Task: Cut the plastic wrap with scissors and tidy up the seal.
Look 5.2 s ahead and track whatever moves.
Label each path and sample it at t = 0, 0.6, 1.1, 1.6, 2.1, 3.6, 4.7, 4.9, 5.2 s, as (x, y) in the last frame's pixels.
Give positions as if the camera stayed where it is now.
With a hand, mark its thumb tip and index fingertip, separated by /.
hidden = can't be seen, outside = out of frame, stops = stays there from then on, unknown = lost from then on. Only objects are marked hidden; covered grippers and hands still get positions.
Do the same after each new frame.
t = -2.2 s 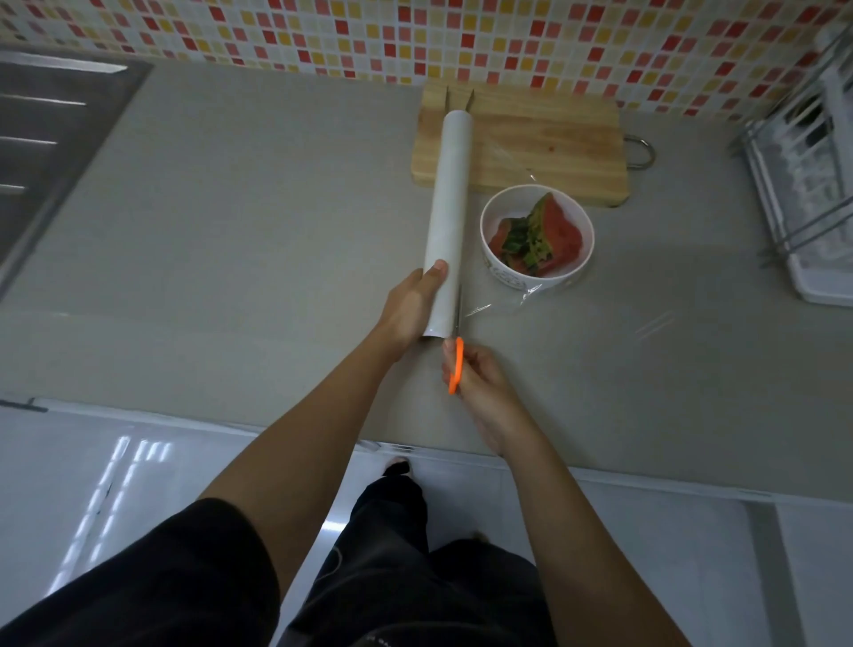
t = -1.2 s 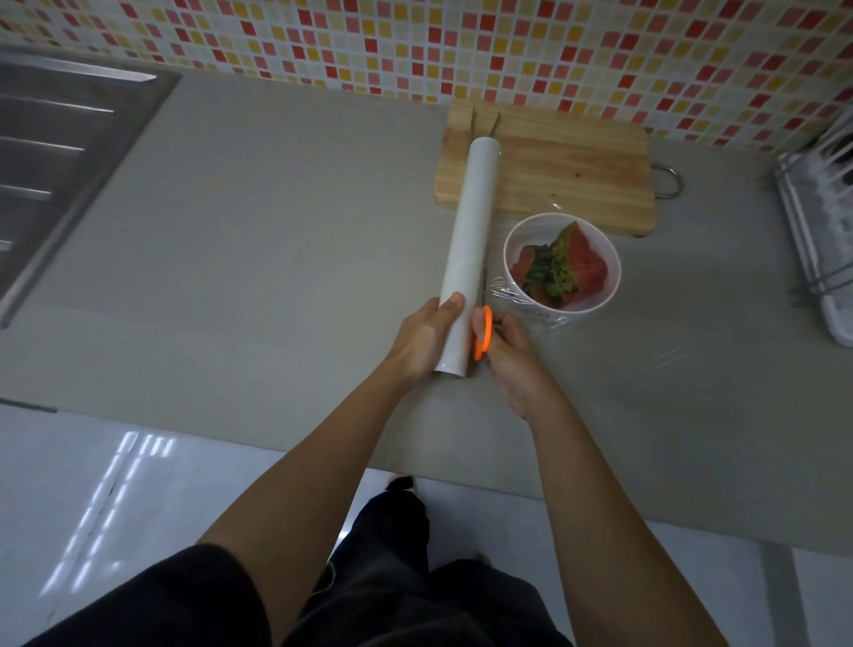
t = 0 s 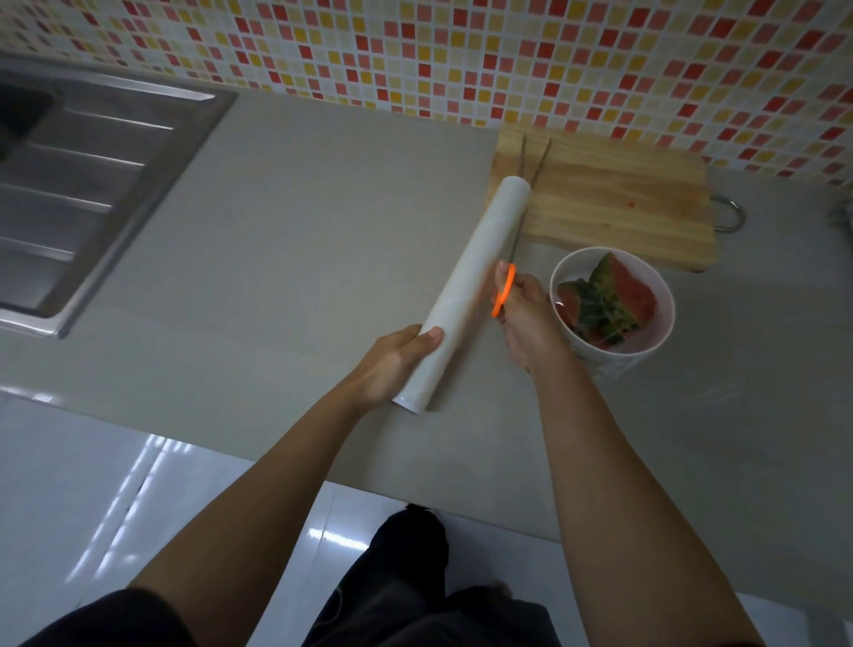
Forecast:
white roll of plastic wrap: (467, 289) (422, 299) (391, 282) (387, 294) (384, 294) (387, 287) stops
orange-handled scissors: (512, 265) (505, 244) (442, 305) (432, 314) stops
clear sheet of plastic wrap: (608, 306) (608, 306) (608, 306) (608, 306) (608, 306) (578, 332) (585, 316) stops
left hand: (438, 332)/(441, 354) (386, 334)/(399, 356) (363, 309)/(375, 304) (366, 326)/(362, 310) (358, 319)/(346, 303) (517, 277)/(532, 288) (563, 243)/(549, 264) (565, 238)/(550, 259) (566, 235)/(552, 257)
right hand: (496, 261)/(494, 278) (492, 241)/(492, 261) (428, 315)/(437, 340) (422, 328)/(430, 337) (445, 291)/(460, 290) (642, 280)/(630, 296) (669, 260)/(637, 277) (677, 257)/(645, 268) (679, 258)/(644, 263)

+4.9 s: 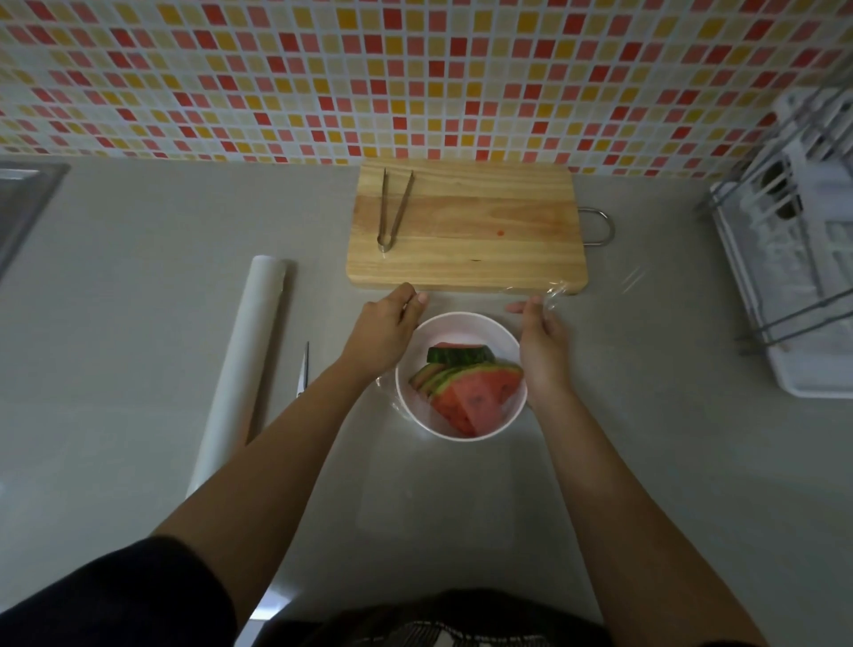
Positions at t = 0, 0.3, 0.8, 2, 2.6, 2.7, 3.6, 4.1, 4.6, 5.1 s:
left hand: (420, 293)/(410, 317) (422, 289)/(412, 313) (425, 311)/(428, 319) (392, 299)/(417, 322) (357, 355)/(379, 374) (354, 360)/(375, 375) (390, 348)/(384, 312) (389, 351)/(417, 331) (390, 350)/(424, 340) (390, 349)/(427, 347)
right hand: (536, 295)/(506, 311) (538, 295)/(506, 305) (509, 326)/(502, 315) (515, 332)/(504, 312) (516, 326)/(501, 308) (517, 325)/(501, 307) (515, 326)/(503, 311) (524, 329)/(508, 311) (513, 324)/(507, 336) (545, 334)/(530, 291)

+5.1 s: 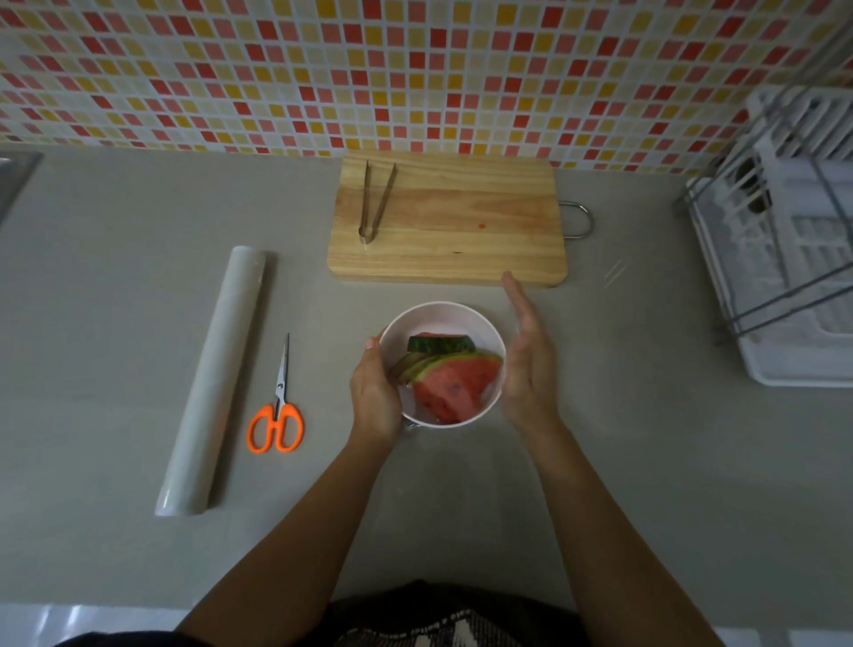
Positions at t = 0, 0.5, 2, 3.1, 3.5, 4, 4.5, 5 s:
left hand: (370, 340)/(407, 338) (368, 340)/(406, 345) (419, 276)/(456, 303) (388, 322)/(405, 333) (381, 334)/(396, 337) (384, 331)/(397, 334) (354, 325)/(376, 326) (344, 306)/(374, 307)
right hand: (519, 323)/(507, 282) (518, 338)/(476, 351) (512, 304)/(465, 311) (495, 309)/(468, 326) (496, 284)/(464, 345) (499, 283)/(469, 329) (547, 358)/(508, 338) (551, 324)/(529, 315)

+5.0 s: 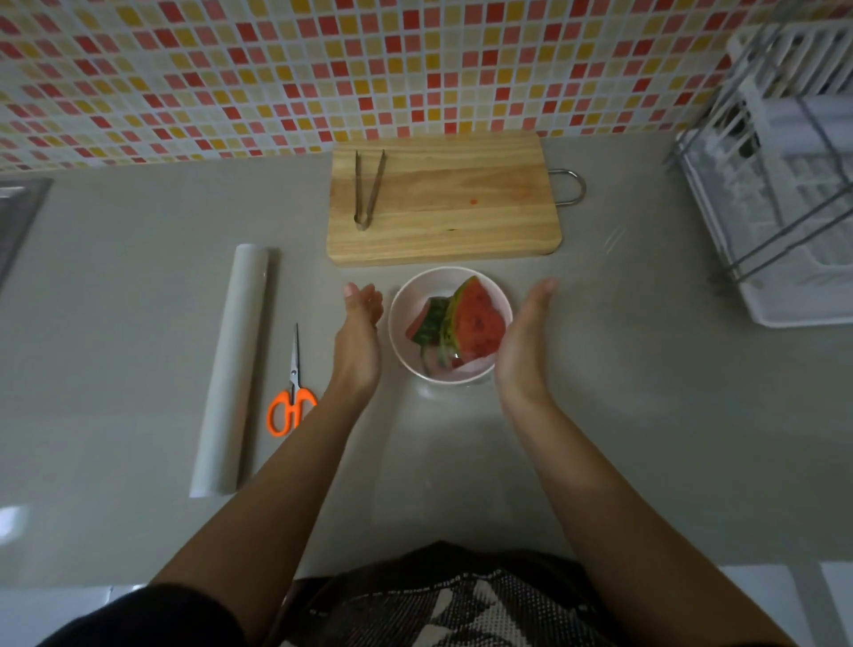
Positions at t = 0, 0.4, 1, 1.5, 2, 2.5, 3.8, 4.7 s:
left hand: (345, 287)/(375, 289) (327, 302)/(365, 305) (386, 282)/(398, 269) (368, 279)/(410, 280) (412, 284)/(420, 260) (401, 281)/(411, 264) (369, 280)/(396, 275) (344, 310)/(392, 318)
right hand: (545, 283)/(526, 281) (579, 281)/(562, 260) (504, 292)/(494, 271) (517, 289)/(496, 298) (508, 285)/(488, 272) (515, 287)/(478, 296) (521, 286)/(495, 270) (495, 251)/(484, 300)

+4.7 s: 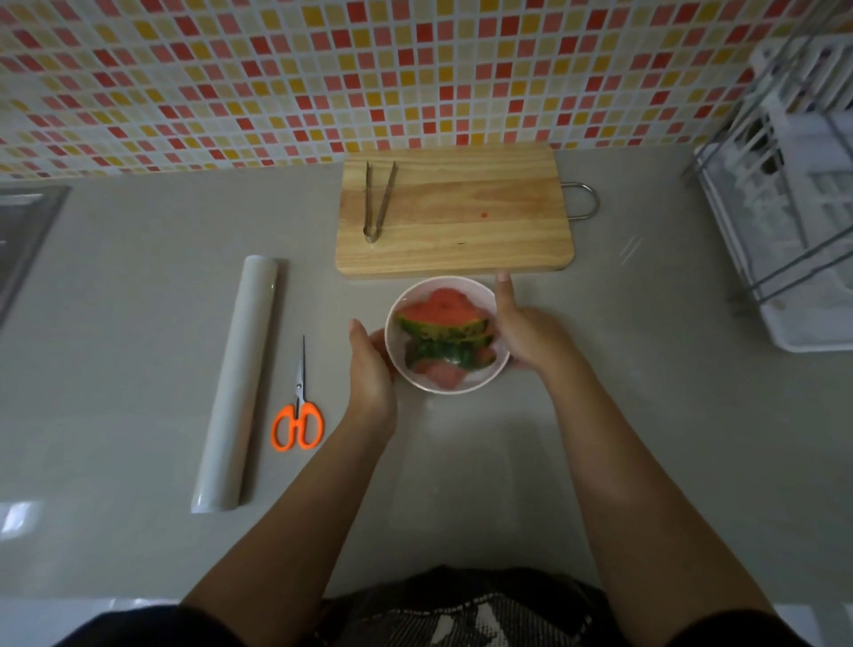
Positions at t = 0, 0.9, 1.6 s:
left hand: (351, 325)/(399, 332) (367, 308)/(413, 323) (353, 304)/(396, 314)
right hand: (504, 268)/(493, 316) (514, 264)/(454, 293) (533, 265)/(471, 287)

